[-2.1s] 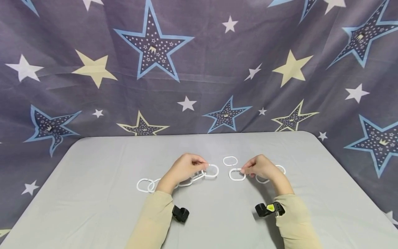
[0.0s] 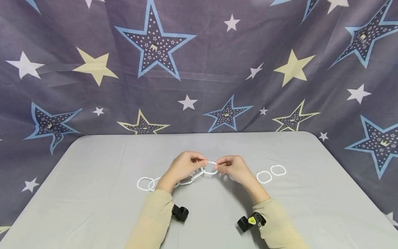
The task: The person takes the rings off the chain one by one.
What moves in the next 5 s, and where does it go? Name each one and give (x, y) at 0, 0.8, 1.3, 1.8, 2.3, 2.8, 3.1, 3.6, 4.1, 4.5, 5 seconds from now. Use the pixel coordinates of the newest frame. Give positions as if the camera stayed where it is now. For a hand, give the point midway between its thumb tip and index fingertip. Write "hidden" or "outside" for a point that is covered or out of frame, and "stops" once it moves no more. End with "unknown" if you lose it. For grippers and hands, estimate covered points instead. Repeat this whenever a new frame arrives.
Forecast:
white plastic ring: (210, 168) (210, 167) (208, 167) (207, 168) (204, 175) (202, 178) (201, 178) (201, 178) (200, 178) (198, 178) (202, 173)
white plastic ring: (198, 175) (198, 175) (199, 175) (197, 173) (198, 171) (198, 169) (197, 169) (197, 169) (197, 168) (196, 167) (192, 167)
left hand: (203, 162) (197, 163) (198, 174) (195, 171) (194, 168) (193, 165) (192, 165) (192, 164) (192, 163) (190, 163) (187, 162)
right hand: (211, 166) (211, 165) (210, 165) (207, 166) (204, 169) (202, 173) (201, 174) (201, 174) (201, 174) (200, 174) (204, 170)

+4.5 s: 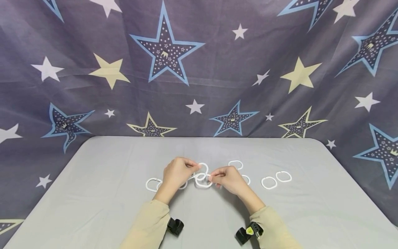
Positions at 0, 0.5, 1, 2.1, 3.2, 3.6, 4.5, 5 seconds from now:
white plastic ring: (203, 181) (207, 176) (220, 176) (223, 179) stops
white plastic ring: (201, 170) (197, 170) (198, 170) (199, 170) (195, 166) (194, 165) (187, 168) (184, 168)
left hand: (195, 166) (192, 165) (193, 165) (194, 166) (191, 161) (190, 160) (182, 163) (179, 162)
right hand: (206, 177) (209, 173) (221, 171) (224, 173) (198, 176) (187, 176) stops

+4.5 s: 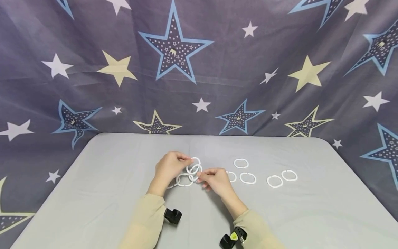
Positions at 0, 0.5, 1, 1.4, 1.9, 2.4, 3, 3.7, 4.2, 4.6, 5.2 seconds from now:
white plastic ring: (193, 165) (190, 165) (189, 166) (187, 166) (182, 160) (185, 158) (198, 156) (201, 162) stops
left hand: (188, 160) (186, 160) (185, 160) (184, 160) (178, 154) (181, 152) (197, 150) (200, 156) (195, 155) (185, 165) (184, 174)

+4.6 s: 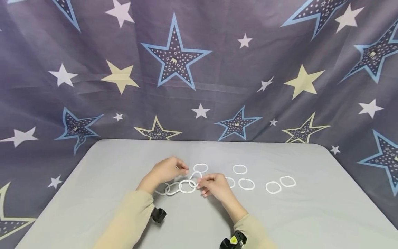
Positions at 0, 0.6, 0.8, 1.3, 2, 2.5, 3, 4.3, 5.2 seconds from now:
white plastic ring: (195, 180) (195, 179) (195, 178) (195, 179) (195, 179) (198, 181) (204, 183) stops
white plastic ring: (188, 186) (187, 187) (187, 186) (187, 177) (189, 170) (189, 170) (191, 170) (196, 174) (190, 175)
white plastic ring: (173, 189) (173, 189) (173, 189) (176, 185) (180, 179) (180, 180) (183, 180) stops
white plastic ring: (162, 189) (162, 189) (162, 189) (162, 189) (173, 185) (174, 185) stops
left hand: (184, 171) (183, 179) (183, 180) (182, 172) (183, 165) (184, 165) (185, 166) (186, 174) (182, 174)
right hand: (194, 181) (194, 179) (193, 180) (194, 179) (194, 180) (199, 181) (206, 183) (199, 172) (193, 175)

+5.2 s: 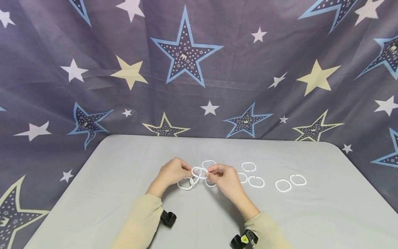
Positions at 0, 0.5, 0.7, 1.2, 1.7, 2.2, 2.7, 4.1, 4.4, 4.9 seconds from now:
white plastic ring: (200, 173) (211, 173) (222, 181) (228, 186) (232, 186) stops
white plastic ring: (195, 178) (195, 179) (195, 180) (195, 179) (195, 179) (195, 179) (198, 179) (199, 163) (199, 162) (205, 160)
white plastic ring: (185, 184) (186, 186) (186, 187) (186, 187) (186, 187) (188, 187) (188, 187) (197, 172) (198, 171) (192, 173)
right hand: (203, 173) (215, 172) (224, 178) (231, 185) (222, 177) (199, 171) (198, 171) (202, 160) (203, 160) (208, 157)

